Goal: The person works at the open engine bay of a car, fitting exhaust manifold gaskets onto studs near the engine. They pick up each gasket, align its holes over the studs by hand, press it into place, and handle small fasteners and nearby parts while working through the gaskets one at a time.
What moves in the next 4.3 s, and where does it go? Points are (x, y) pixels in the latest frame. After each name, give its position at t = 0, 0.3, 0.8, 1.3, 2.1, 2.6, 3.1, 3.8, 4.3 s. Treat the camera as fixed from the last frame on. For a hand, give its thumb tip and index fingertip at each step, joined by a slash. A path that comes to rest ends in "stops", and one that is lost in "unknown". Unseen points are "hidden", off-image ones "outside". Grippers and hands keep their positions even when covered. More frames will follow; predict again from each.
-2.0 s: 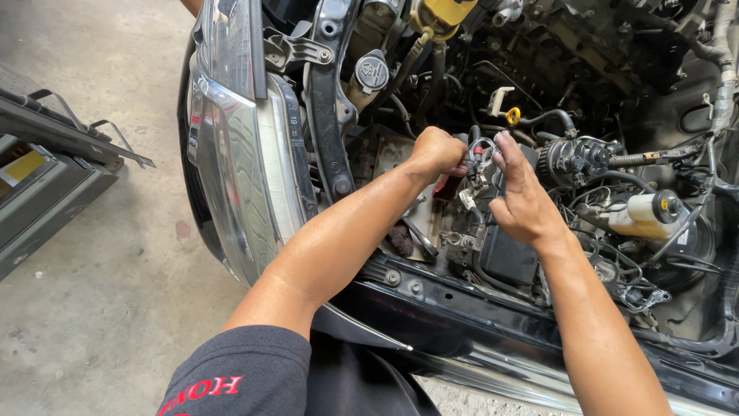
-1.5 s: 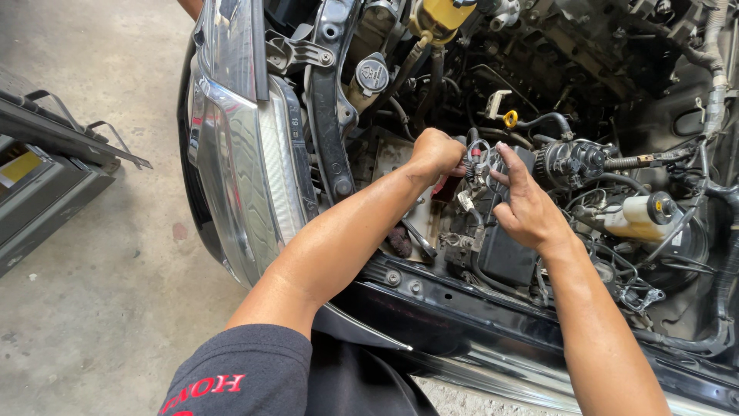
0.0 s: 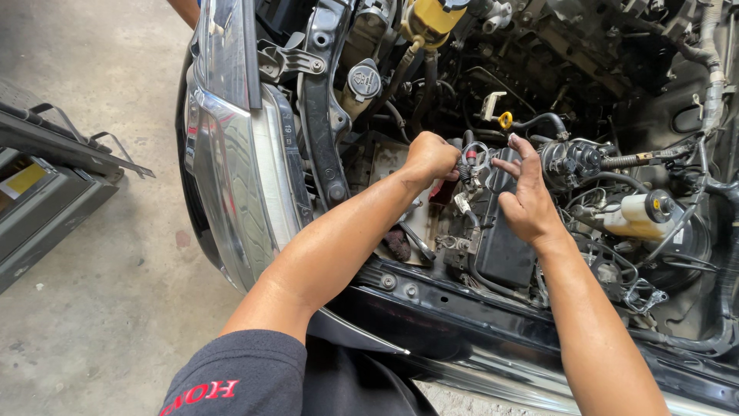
right hand: (510, 197)/(516, 136) (499, 198)/(499, 139) (506, 197)/(509, 136) (502, 198)/(504, 138) (496, 202)/(500, 139) (502, 199)/(511, 138) (514, 198)/(520, 138) (487, 192)/(478, 152) (484, 188)/(478, 150)

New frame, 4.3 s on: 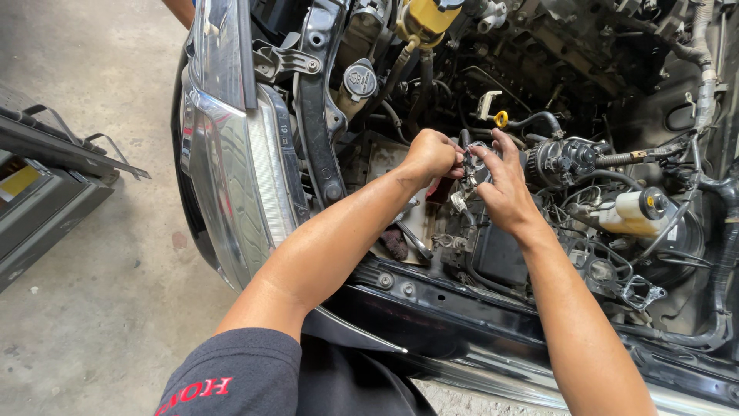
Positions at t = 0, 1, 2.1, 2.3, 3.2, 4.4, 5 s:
metal multi-port manifold gasket: (476, 178) (474, 178) (471, 176) (472, 176) (498, 149) (488, 128) (483, 138)
left hand: (459, 153)/(465, 154) (458, 152)/(463, 153) (456, 150)/(458, 154) (455, 151)/(457, 155) (456, 115)/(459, 120) (489, 137)/(511, 130) (495, 149)/(514, 131)
right hand: (481, 186)/(474, 149) (483, 192)/(486, 126) (492, 199)/(483, 138) (490, 198)/(482, 139) (581, 165)/(606, 152) (581, 131)/(566, 110) (541, 160)/(508, 110)

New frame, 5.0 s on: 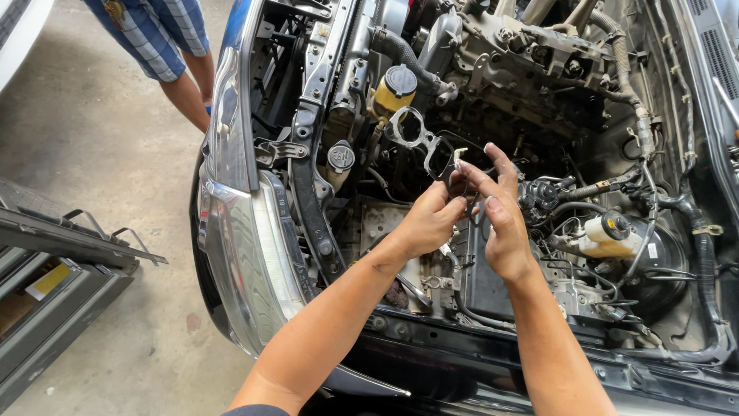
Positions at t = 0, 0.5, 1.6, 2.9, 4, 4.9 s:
metal multi-port manifold gasket: (454, 188) (452, 191) (460, 183) (468, 187) (469, 191) (462, 188)
right hand: (494, 200)/(464, 164) (471, 216)/(453, 173) (505, 199)/(478, 159) (478, 203)/(476, 154) (480, 207)/(477, 159) (512, 209)/(475, 171)

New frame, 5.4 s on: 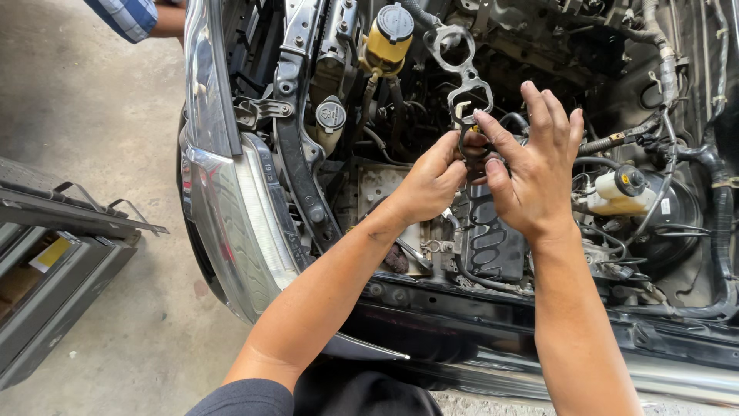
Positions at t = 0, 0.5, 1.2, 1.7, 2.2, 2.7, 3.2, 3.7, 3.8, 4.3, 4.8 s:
metal multi-port manifold gasket: (475, 139) (475, 137) (472, 139) (474, 135) (473, 135) (449, 130) (476, 130) (509, 210) (505, 212) stops
left hand: (465, 163)/(484, 142) (464, 143)/(482, 142) (464, 143)/(479, 140) (467, 144)/(476, 129) (466, 140)/(472, 126) (442, 123)/(458, 119) (457, 136)/(474, 130) (500, 208)/(500, 212) (500, 212)/(496, 218) (380, 195)/(379, 189) (386, 209)/(386, 207)
right hand: (488, 160)/(478, 117) (492, 153)/(491, 107) (473, 174)/(460, 127) (457, 161)/(451, 108) (457, 163)/(454, 117) (490, 150)/(477, 112) outside/(738, 128) outside outside (695, 174)/(687, 126) (611, 152)/(585, 126)

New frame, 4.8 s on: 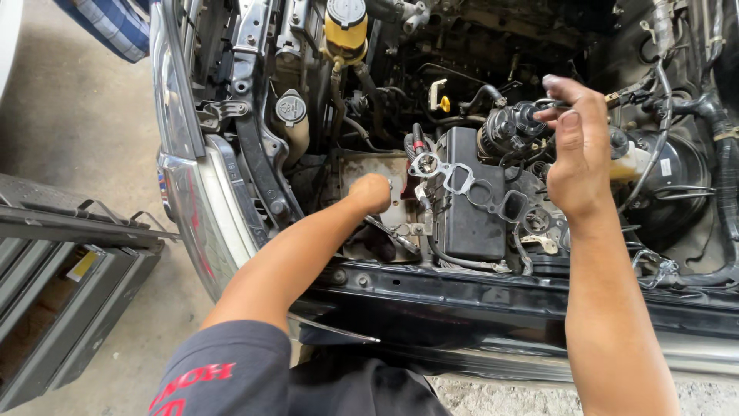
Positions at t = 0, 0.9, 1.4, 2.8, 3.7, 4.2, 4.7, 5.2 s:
metal multi-port manifold gasket: (482, 192) (482, 192) (482, 192) (482, 193) (488, 179) (423, 130) (407, 156) (405, 160)
crumpled silver sealant tube: (372, 211) (398, 169) (399, 170) (379, 224) (369, 223) stops
left hand: (379, 199)/(379, 196) (406, 169)/(394, 170) (404, 171)/(394, 170) (373, 204)/(375, 204) (391, 127)/(391, 131) (378, 150)/(398, 77) (374, 143)/(397, 92) (380, 147)/(402, 103)
right hand: (570, 112)/(549, 88) (469, 151)/(431, 156) (470, 149)/(428, 158) (477, 194)/(505, 123) (507, 203)/(523, 133) (450, 171)/(484, 67) (435, 202)/(444, 122) (415, 207)/(394, 155)

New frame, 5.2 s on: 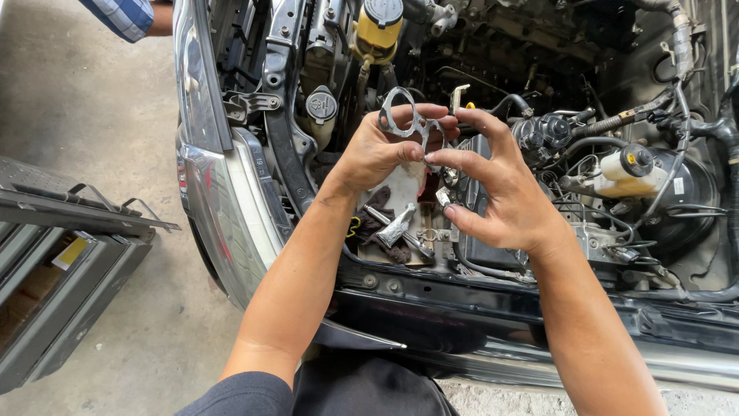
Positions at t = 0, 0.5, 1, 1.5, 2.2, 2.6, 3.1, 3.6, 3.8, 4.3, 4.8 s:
metal multi-port manifold gasket: (445, 168) (442, 169) (445, 160) (456, 147) (454, 159) (453, 160) (453, 160) (459, 164) (456, 162) (459, 161) (462, 165)
left hand: (419, 153)/(440, 109) (418, 138)/(434, 118) (401, 121)/(419, 101) (419, 151)/(443, 104) (442, 159)/(453, 121) (442, 157)/(452, 125) (441, 156)/(451, 123) (446, 157)/(456, 130) (445, 159)/(456, 133) (449, 158)/(462, 126) (450, 163)/(464, 131)
right hand: (450, 214)/(433, 162) (450, 221)/(432, 169) (454, 207)/(482, 131) (458, 191)/(493, 121) (474, 205)/(529, 109) (467, 219)/(510, 110) (489, 216)/(510, 115) (493, 207)/(507, 103) (484, 211)/(499, 109) (521, 184)/(530, 93) (513, 178)/(518, 90)

